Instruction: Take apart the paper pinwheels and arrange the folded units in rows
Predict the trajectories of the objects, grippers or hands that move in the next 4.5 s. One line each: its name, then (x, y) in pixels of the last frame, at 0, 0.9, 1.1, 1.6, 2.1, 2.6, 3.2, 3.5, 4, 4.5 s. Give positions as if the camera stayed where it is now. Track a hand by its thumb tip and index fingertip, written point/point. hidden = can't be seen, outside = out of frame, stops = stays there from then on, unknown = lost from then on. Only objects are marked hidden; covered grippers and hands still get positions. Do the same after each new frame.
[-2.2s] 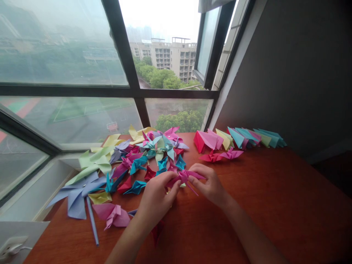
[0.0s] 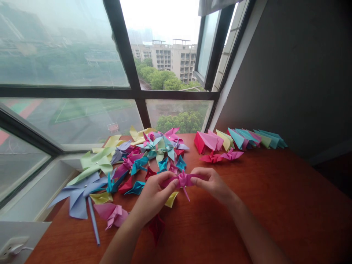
magenta paper crane: (183, 180) (189, 190) (187, 187) (182, 173) (181, 171) (202, 156) (259, 155) (251, 156) (247, 155) (246, 155)
left hand: (181, 181)/(181, 186) (180, 192)/(178, 197) (178, 189)/(177, 194) (178, 174)/(176, 183) (179, 175)/(177, 181) (177, 174)/(178, 184) (181, 178)/(182, 185) stops
right hand: (191, 181)/(189, 184) (216, 182)/(210, 191) (212, 177)/(208, 188) (209, 160)/(202, 165) (188, 182)/(187, 183) (209, 165)/(208, 165) (268, 161)/(266, 161) (258, 160)/(257, 161) (254, 159)/(253, 160) (252, 159)/(251, 161)

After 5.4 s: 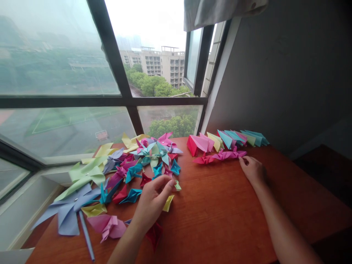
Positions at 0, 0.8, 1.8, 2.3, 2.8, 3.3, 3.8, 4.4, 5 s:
blue paper crane: (133, 172) (135, 171) (167, 178) (188, 203) (180, 194) (180, 169) (179, 173) (177, 171) (172, 168)
left hand: (176, 182)/(177, 189) (130, 173)/(126, 181) (153, 174)/(152, 177) (179, 187)/(179, 190) (181, 173)/(181, 160) (176, 173)/(175, 176) (179, 177)/(178, 182) (176, 174)/(174, 180) (169, 170)/(168, 176)
right hand: (241, 158)/(242, 160) (186, 164)/(186, 170) (184, 168)/(176, 177) (179, 186)/(182, 198) (181, 187)/(178, 188) (185, 167)/(185, 170) (184, 171)/(185, 177) (192, 165)/(193, 171) (191, 171)/(190, 173)

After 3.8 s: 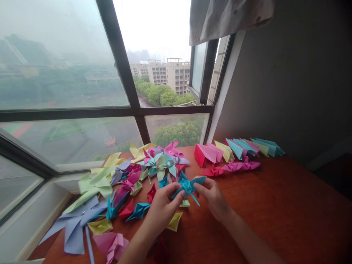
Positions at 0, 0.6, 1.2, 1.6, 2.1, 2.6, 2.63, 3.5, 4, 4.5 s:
blue paper crane: (188, 187) (186, 185) (180, 181) (185, 182) (268, 150) (267, 160) stops
left hand: (188, 192)/(187, 197) (185, 188)/(183, 195) (178, 183)/(177, 190) (183, 187)/(183, 194) (185, 190)/(186, 193) (185, 190)/(186, 192) (185, 190)/(186, 193) stops
right hand: (194, 185)/(194, 191) (202, 178)/(203, 185) (201, 185)/(200, 187) (193, 189)/(191, 189) (271, 156)/(271, 157) (273, 160)/(272, 162) (273, 160)/(272, 162) (272, 165)/(271, 164) stops

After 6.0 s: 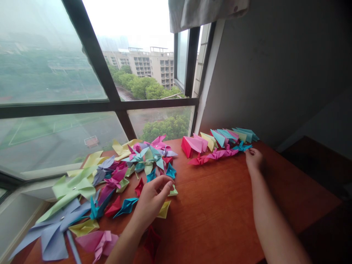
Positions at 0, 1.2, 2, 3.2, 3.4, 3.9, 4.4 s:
magenta paper crane: (114, 182) (114, 182) (114, 175) (171, 187) (177, 178) (262, 134) (257, 145)
left hand: (173, 183)/(175, 187) (105, 174)/(103, 175) (107, 174)/(106, 175) (166, 182)/(167, 185) (163, 179)/(164, 178) stops
right hand: (247, 150)/(246, 150) (178, 186)/(174, 188) (181, 181)/(176, 183) (178, 183)/(179, 185) (184, 174)/(185, 176) (266, 139)/(267, 137) (262, 149)/(263, 149)

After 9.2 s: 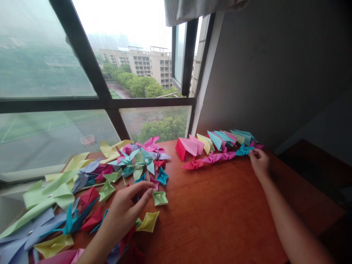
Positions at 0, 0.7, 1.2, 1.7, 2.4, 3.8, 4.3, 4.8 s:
light pink paper crane: (67, 258) (67, 258) (67, 258) (67, 258) (67, 258) hidden (153, 200) (160, 195)
left hand: (154, 190)/(156, 191) (152, 191)/(154, 190) (127, 181)/(129, 180) (137, 185)/(141, 176) (143, 188)/(147, 184) unknown
right hand: (250, 152)/(250, 151) (259, 149)/(256, 149) (196, 155)/(193, 158) (165, 180)/(164, 185) (165, 184)/(163, 186) (167, 184)/(162, 182) (163, 196)/(159, 193) (164, 192)/(164, 193)

